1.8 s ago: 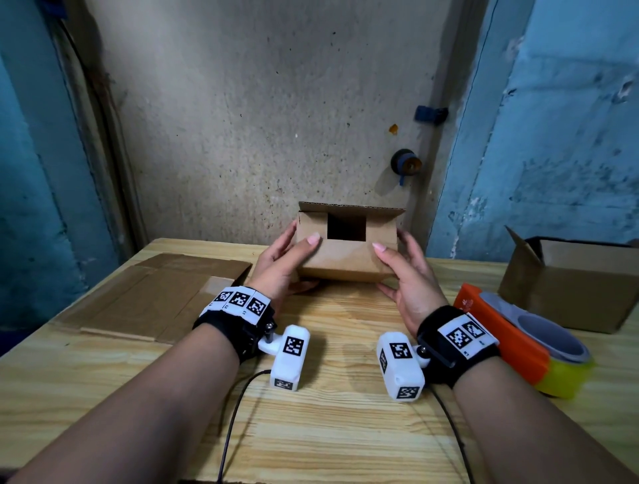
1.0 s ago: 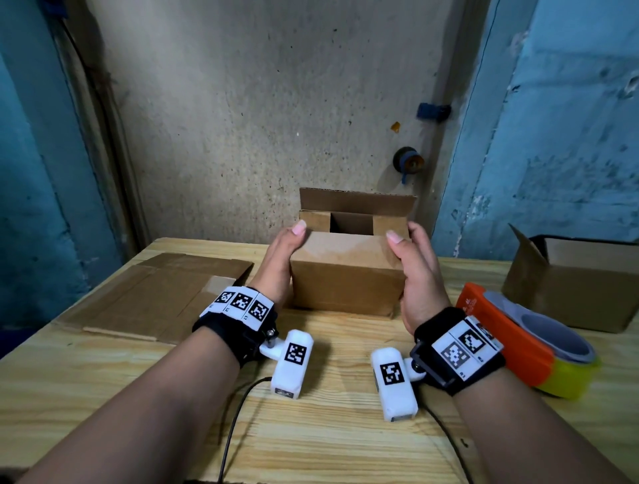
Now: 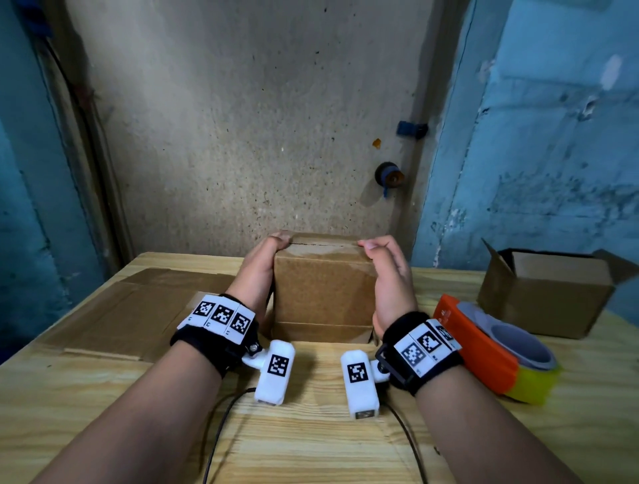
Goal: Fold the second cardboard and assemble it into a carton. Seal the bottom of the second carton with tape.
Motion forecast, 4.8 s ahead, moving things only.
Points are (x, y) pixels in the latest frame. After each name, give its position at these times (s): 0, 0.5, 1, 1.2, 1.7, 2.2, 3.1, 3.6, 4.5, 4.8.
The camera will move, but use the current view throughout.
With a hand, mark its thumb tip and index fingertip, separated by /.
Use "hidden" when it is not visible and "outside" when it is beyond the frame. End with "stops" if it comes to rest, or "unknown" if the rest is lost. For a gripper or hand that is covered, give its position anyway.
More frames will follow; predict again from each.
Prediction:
small brown cardboard carton: (324, 286) (330, 286) (354, 283) (351, 293) (356, 316) (380, 324) (362, 322) (367, 332) stops
orange tape dispenser with tape roll: (498, 349) (498, 349) (498, 349) (498, 349) (498, 349) (466, 315) (390, 234) (371, 237) (379, 212) (383, 212)
left hand: (287, 235)/(303, 238) (296, 237)/(304, 225) (359, 283)/(359, 271) (345, 284)/(351, 256) (373, 283)/(371, 271) (365, 286)/(363, 283) (336, 230)/(345, 247) (325, 215)/(350, 250) (313, 197)/(322, 207) (312, 210)/(308, 212)
right hand: (370, 248)/(363, 252) (369, 247)/(358, 248) (368, 268)/(358, 264) (358, 255)/(349, 253) (360, 262)/(356, 259) (416, 274)/(421, 266) (393, 175)/(411, 231) (369, 183)/(401, 225) (368, 159)/(395, 207) (361, 156)/(403, 202)

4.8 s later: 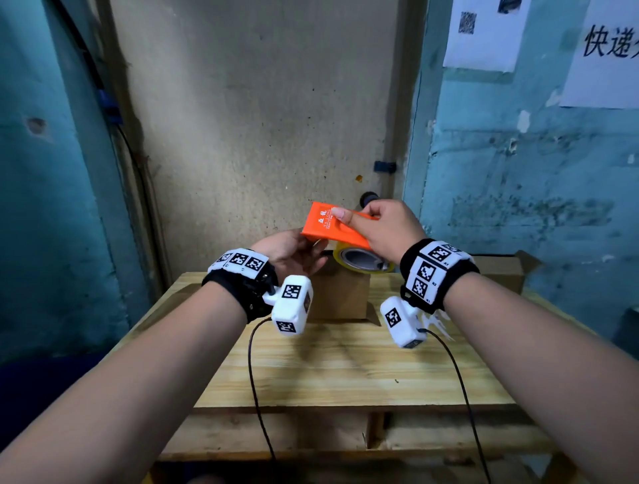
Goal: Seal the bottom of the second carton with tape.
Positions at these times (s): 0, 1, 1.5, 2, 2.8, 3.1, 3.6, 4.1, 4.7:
orange tape dispenser with tape roll: (348, 236) (348, 261) (351, 274) (354, 295) (387, 300) (405, 291) (421, 279) (431, 308) (424, 316)
strip of clear tape: hidden hidden (302, 236) (294, 244) (318, 240) (340, 238) (354, 245) (375, 256) (335, 225)
left hand: (311, 236)/(308, 237) (290, 223)/(284, 233) (285, 222)/(282, 226) (267, 223)/(263, 228) (282, 200)/(278, 212) (308, 206)/(303, 213) (407, 253)/(392, 260) (377, 235)/(371, 240) (337, 205)/(339, 215)
right hand: (334, 208)/(363, 229) (340, 248)/(375, 253) (343, 260)/(372, 267) (346, 290)/(377, 289) (375, 297)/(395, 283) (397, 291)/(425, 298) (403, 270)/(430, 291) (414, 287)/(435, 318) (371, 205)/(334, 234)

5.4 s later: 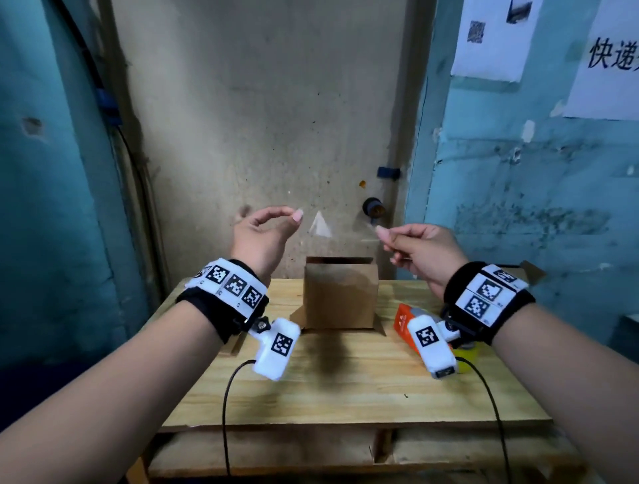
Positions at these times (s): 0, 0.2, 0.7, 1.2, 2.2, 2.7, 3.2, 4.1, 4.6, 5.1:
small brown cardboard carton: (340, 295) (340, 295) (340, 295) (340, 295) (340, 295) (340, 295) (336, 300) (340, 308) stops
strip of clear tape: (334, 227) (329, 216) (307, 243) (325, 264) (328, 276) (328, 278) (332, 276) (337, 267) (338, 274) (339, 282)
left hand: (298, 210)/(293, 210) (292, 209)/(286, 211) (274, 236)/(263, 244) (295, 261)/(293, 263) (299, 277)/(304, 279) (299, 280)/(300, 284) (296, 275)/(296, 278) (308, 291)/(303, 277) unknown
right hand: (379, 232)/(381, 233) (372, 220)/(382, 209) (338, 245)/(359, 232) (348, 256)/(373, 248) (355, 265)/(379, 250) (352, 266)/(372, 251) (360, 262)/(370, 254) (362, 255)/(358, 260) unknown

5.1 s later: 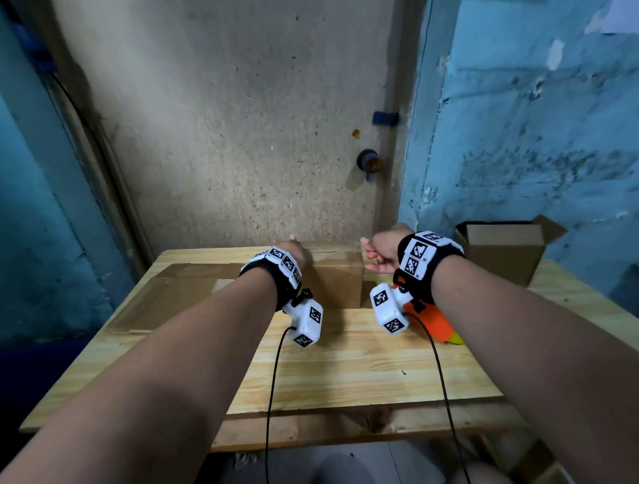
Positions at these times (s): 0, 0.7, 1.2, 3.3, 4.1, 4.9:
strip of clear tape: (330, 250) (332, 247) (333, 236) (324, 248) (320, 249) (326, 250)
left hand: (289, 252)/(286, 230) (294, 258)/(291, 237) (296, 260)/(300, 248) (301, 237)/(292, 244) (297, 239)/(292, 255) (294, 235)/(286, 252)
right hand: (363, 245)/(361, 250) (354, 242)/(364, 263) (353, 210)/(362, 221) (347, 232)/(355, 245) (340, 234)/(344, 255) (349, 237)/(355, 247)

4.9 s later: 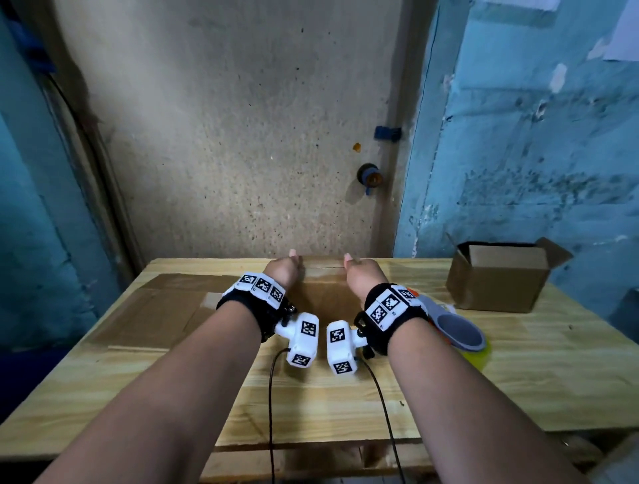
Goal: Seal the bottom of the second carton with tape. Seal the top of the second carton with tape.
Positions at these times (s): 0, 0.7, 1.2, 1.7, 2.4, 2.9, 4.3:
small brown cardboard carton: (323, 290) (311, 302) (316, 286) (329, 272) (342, 285) (357, 291) (363, 305)
orange tape dispenser with tape roll: (452, 328) (452, 328) (452, 328) (426, 327) (398, 257) (407, 269) (398, 263)
left hand: (290, 249)/(281, 267) (286, 263)/(283, 258) (340, 261)/(275, 256) (339, 280)/(315, 241) (352, 296)/(328, 267) (349, 279)/(358, 262) (350, 222)/(356, 235)
right hand: (347, 253)/(353, 264) (333, 268)/(353, 278) (358, 274)/(371, 268) (408, 309)/(430, 307) (402, 233)/(398, 247) (413, 234)/(408, 254) (385, 232)/(394, 227)

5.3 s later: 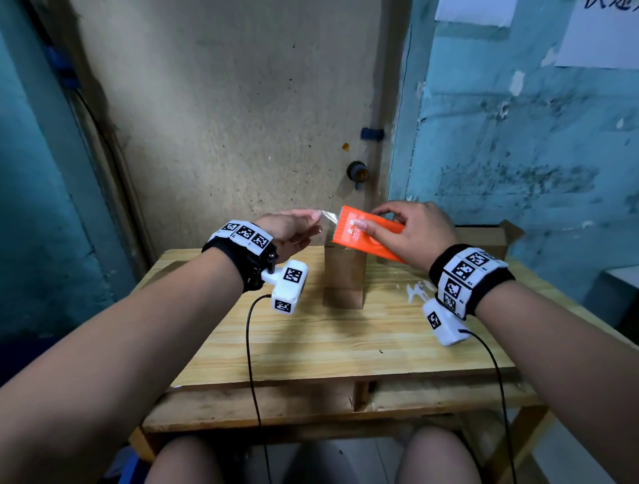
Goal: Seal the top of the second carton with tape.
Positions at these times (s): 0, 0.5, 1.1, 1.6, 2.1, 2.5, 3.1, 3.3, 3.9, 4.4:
orange tape dispenser with tape roll: (370, 234) (387, 239) (399, 246) (384, 244) (374, 253) (391, 246) (413, 257) (407, 254) (417, 299) (417, 299)
strip of clear tape: (329, 217) (329, 216) (336, 215) (326, 214) (325, 222) (331, 221) (367, 225) (384, 236) (379, 242) (352, 233)
left hand: (320, 217)/(318, 213) (306, 201)/(304, 206) (309, 200)/(305, 201) (305, 197)/(301, 198) (308, 204)/(300, 207) (306, 194)/(302, 197) (349, 207)/(345, 209) (384, 227)/(382, 227) (354, 215)/(352, 217) (337, 214)/(337, 212)
right hand: (360, 220)/(374, 215) (373, 228)/(388, 217) (387, 228)/(401, 224) (371, 231)/(398, 232) (360, 242)/(392, 241) (378, 235)/(406, 232) (405, 245)/(421, 238) (403, 239)/(418, 237) (395, 250)/(400, 258) (369, 254)/(383, 253)

